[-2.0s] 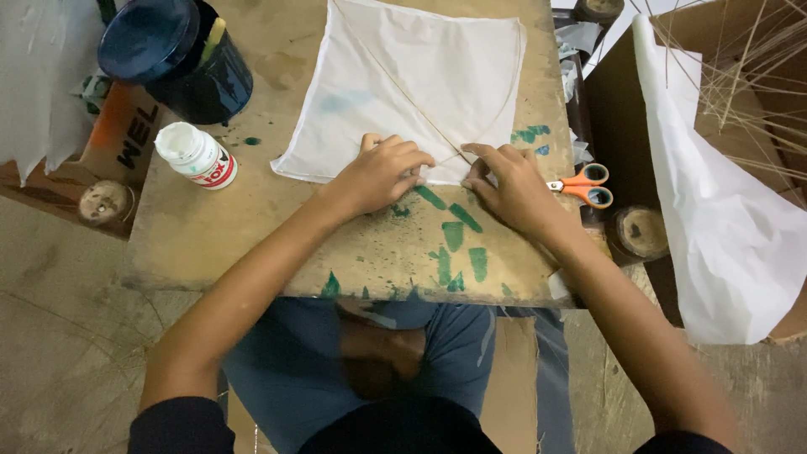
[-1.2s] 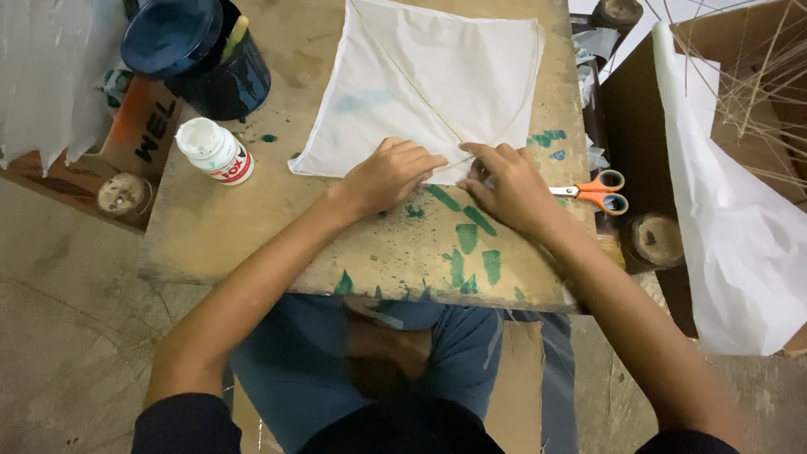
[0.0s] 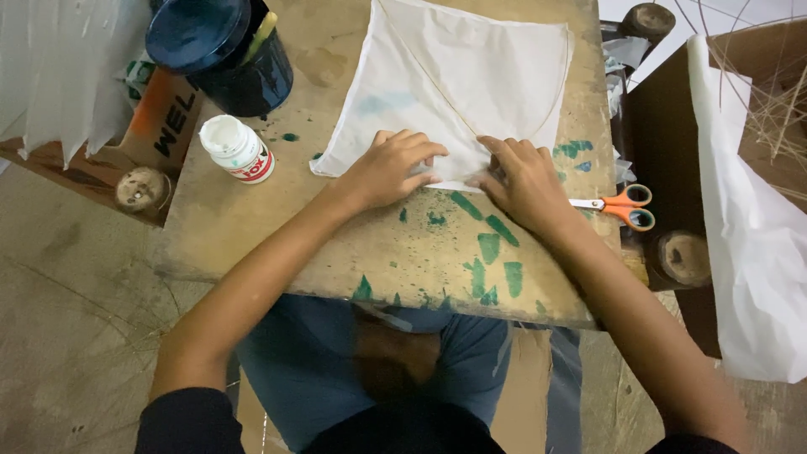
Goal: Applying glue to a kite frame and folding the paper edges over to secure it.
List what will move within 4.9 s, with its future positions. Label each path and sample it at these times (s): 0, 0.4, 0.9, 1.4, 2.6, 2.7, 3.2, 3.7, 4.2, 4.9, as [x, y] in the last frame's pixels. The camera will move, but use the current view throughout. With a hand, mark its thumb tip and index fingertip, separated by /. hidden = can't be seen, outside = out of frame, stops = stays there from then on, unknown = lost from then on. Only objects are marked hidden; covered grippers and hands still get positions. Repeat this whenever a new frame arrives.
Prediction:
white paper kite with bamboo frame: [451, 103] [450, 108] [456, 110] [446, 111] stops
left hand: [438, 179]/[447, 155] [399, 180]/[407, 158] [370, 183]/[378, 166] [361, 187]/[383, 165] [330, 185]/[336, 151] [309, 166]/[325, 144] [309, 192]/[318, 169] [316, 201]/[323, 168] [308, 207]/[328, 175] [322, 197]/[322, 153]
right hand: [472, 180]/[480, 140] [451, 185]/[447, 153] [420, 186]/[409, 152] [429, 190]/[416, 161] [392, 183]/[381, 152] [384, 170]/[374, 149] [351, 194]/[329, 162] [350, 194]/[332, 156] [350, 193]/[332, 157] [344, 187]/[331, 155]

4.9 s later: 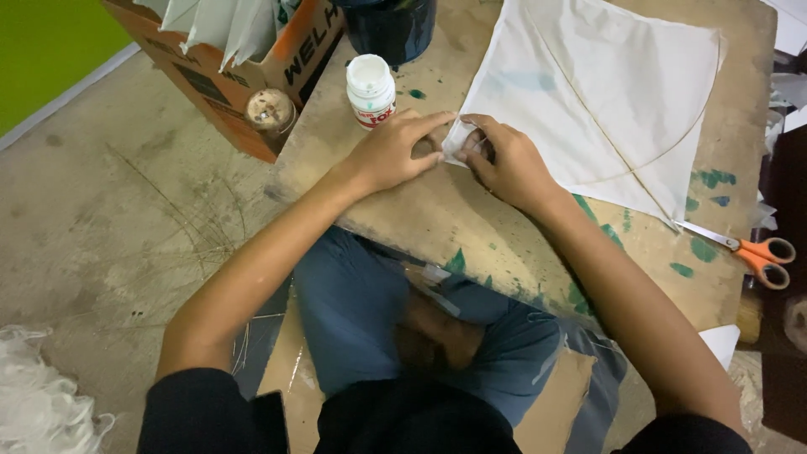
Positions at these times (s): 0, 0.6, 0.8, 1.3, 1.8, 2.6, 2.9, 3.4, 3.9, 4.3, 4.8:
white paper kite with bamboo frame: [593, 107] [592, 103] [592, 102] [597, 103] [597, 103] [597, 96] [611, 76] [605, 101] [602, 120] [626, 133] [631, 134]
left hand: [440, 161]/[456, 116] [438, 151]/[457, 126] [437, 152]/[461, 122] [445, 148]/[460, 105] [452, 137]/[473, 88] [567, 177]/[584, 120] [556, 111]/[581, 70] [539, 144]/[550, 109] [519, 128]/[538, 97] [477, 115]/[494, 83] [364, 71]/[376, 41]
right hand: [464, 156]/[463, 120] [462, 160]/[460, 117] [462, 160]/[460, 118] [469, 164]/[484, 99] [498, 144]/[523, 92] [701, 174]/[728, 138] [697, 161]/[717, 129] [629, 184]/[632, 141] [553, 189]/[560, 144] [550, 186]/[566, 137] [459, 129]/[441, 83]

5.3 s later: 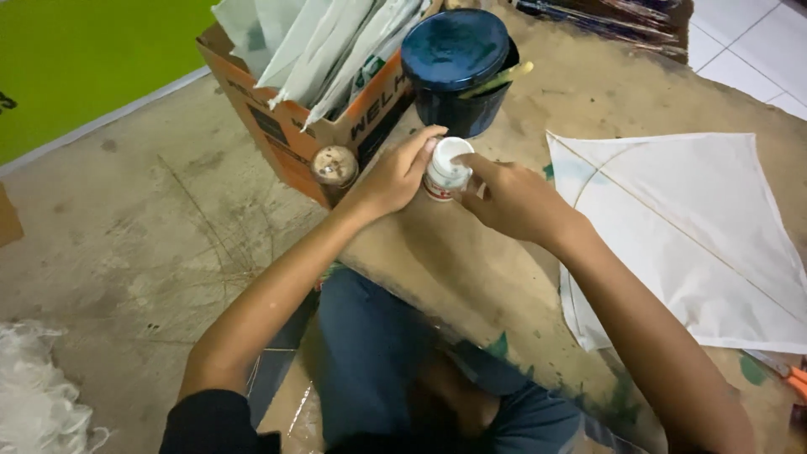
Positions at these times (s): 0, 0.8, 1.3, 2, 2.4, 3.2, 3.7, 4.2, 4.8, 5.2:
white glue jar with red label: [446, 169] [513, 205] [512, 203] [511, 201] [506, 199] [508, 198] [509, 197] [505, 180] [482, 173] [482, 173]
left hand: [431, 143]/[449, 131] [514, 184]/[534, 176] [512, 179]/[531, 172] [510, 178]/[527, 167] [502, 175]/[522, 165] [504, 172]/[522, 163] [505, 170]/[525, 161] [490, 146]/[502, 126] [443, 122]/[457, 99] [585, 182]/[595, 167]
right hand: [465, 197]/[456, 163] [525, 264]/[506, 241] [522, 254]/[501, 227] [525, 259]/[506, 224] [521, 260]/[503, 221] [518, 261]/[510, 218] [512, 259]/[504, 218] [597, 213]/[557, 176] [649, 214]/[608, 193] [609, 233]/[614, 199]

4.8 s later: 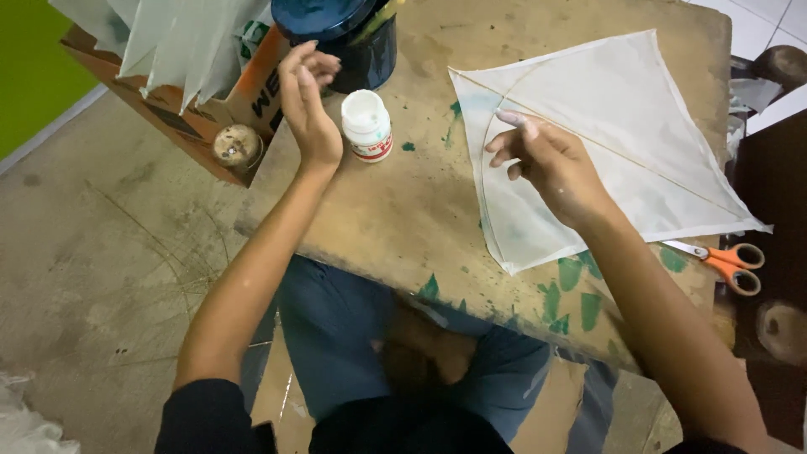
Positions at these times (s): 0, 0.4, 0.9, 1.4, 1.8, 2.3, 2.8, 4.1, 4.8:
white paper kite with bamboo frame: [593, 146] [595, 143] [624, 162] [625, 164] [625, 159] [625, 159] [625, 159] [610, 170] [614, 162]
left hand: [302, 74]/[316, 48] [468, 109]/[473, 91] [435, 117]/[453, 97] [443, 118]/[459, 97] [437, 119]/[446, 94] [439, 120]/[447, 88] [452, 125]/[465, 94] [466, 103]/[460, 73] [472, 157]/[493, 134]
right hand: [527, 126]/[496, 116] [508, 157]/[508, 122] [524, 205]/[519, 161] [468, 146]/[470, 108] [463, 143]/[464, 108] [468, 139]/[474, 85] [468, 140]/[471, 107] [510, 206]/[520, 163] [527, 186]/[503, 156]

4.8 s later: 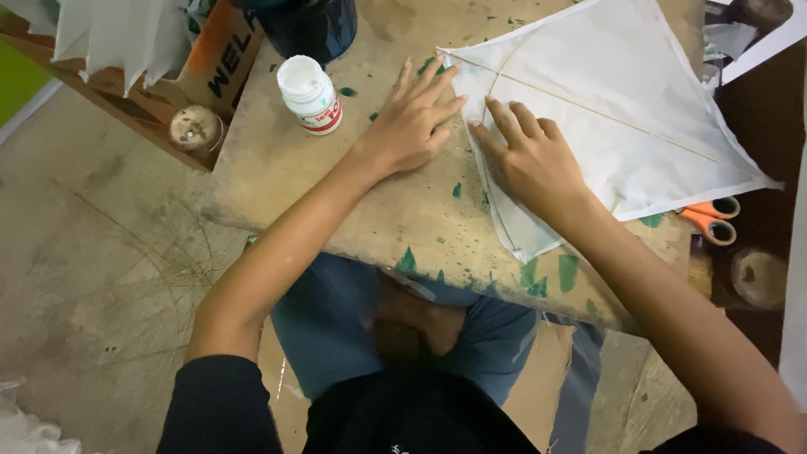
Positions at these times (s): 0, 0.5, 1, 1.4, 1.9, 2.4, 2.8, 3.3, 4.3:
white glue jar with red label: [309, 96] [309, 96] [309, 96] [309, 96] [309, 96] [306, 99] [348, 102] [356, 114] [353, 117]
left hand: [445, 125]/[466, 99] [457, 125]/[460, 114] [457, 115]/[470, 102] [438, 109]/[457, 76] [285, 66]/[294, 31] [273, 82]/[289, 58] [317, 72]/[346, 57] [327, 95]/[356, 66] [332, 96]/[358, 66]
right hand: [503, 151]/[476, 122] [474, 160]/[469, 124] [508, 180]/[504, 142] [525, 179]/[509, 132] [389, 97]/[353, 52] [323, 125]/[316, 92] [361, 163]/[369, 150] [369, 172]/[355, 135] [392, 173]/[374, 137]

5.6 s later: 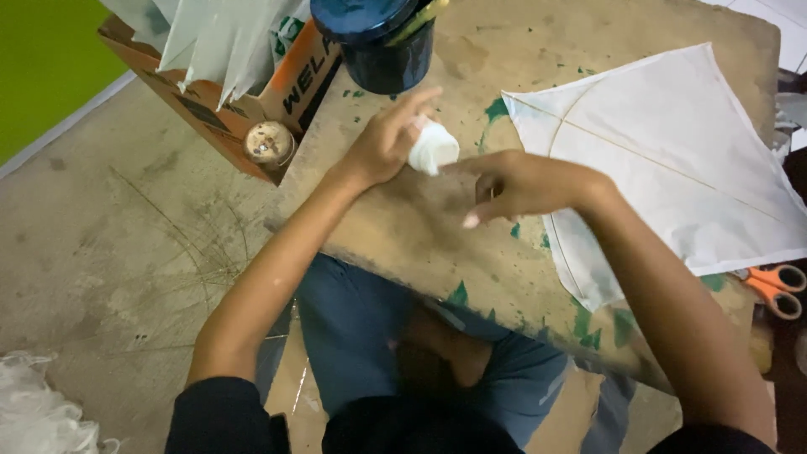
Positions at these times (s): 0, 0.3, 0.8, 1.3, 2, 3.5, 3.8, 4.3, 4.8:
white glue jar with red label: [429, 145] [395, 122] stops
left hand: [418, 122]/[442, 91] [365, 85]/[379, 54] [521, 170]/[532, 161] [530, 194]/[549, 184] [527, 192]/[552, 181] [541, 191]/[553, 170] [540, 193]/[550, 171] [539, 174]/[569, 150] [530, 183]/[546, 163]
right hand: [465, 223]/[443, 173] [534, 160]/[510, 121] [550, 231]/[555, 195] [564, 238]/[563, 208] [555, 250]/[549, 220] [554, 355]/[567, 288] [589, 349]/[591, 287] [564, 315]/[590, 238] [619, 233]/[649, 177]

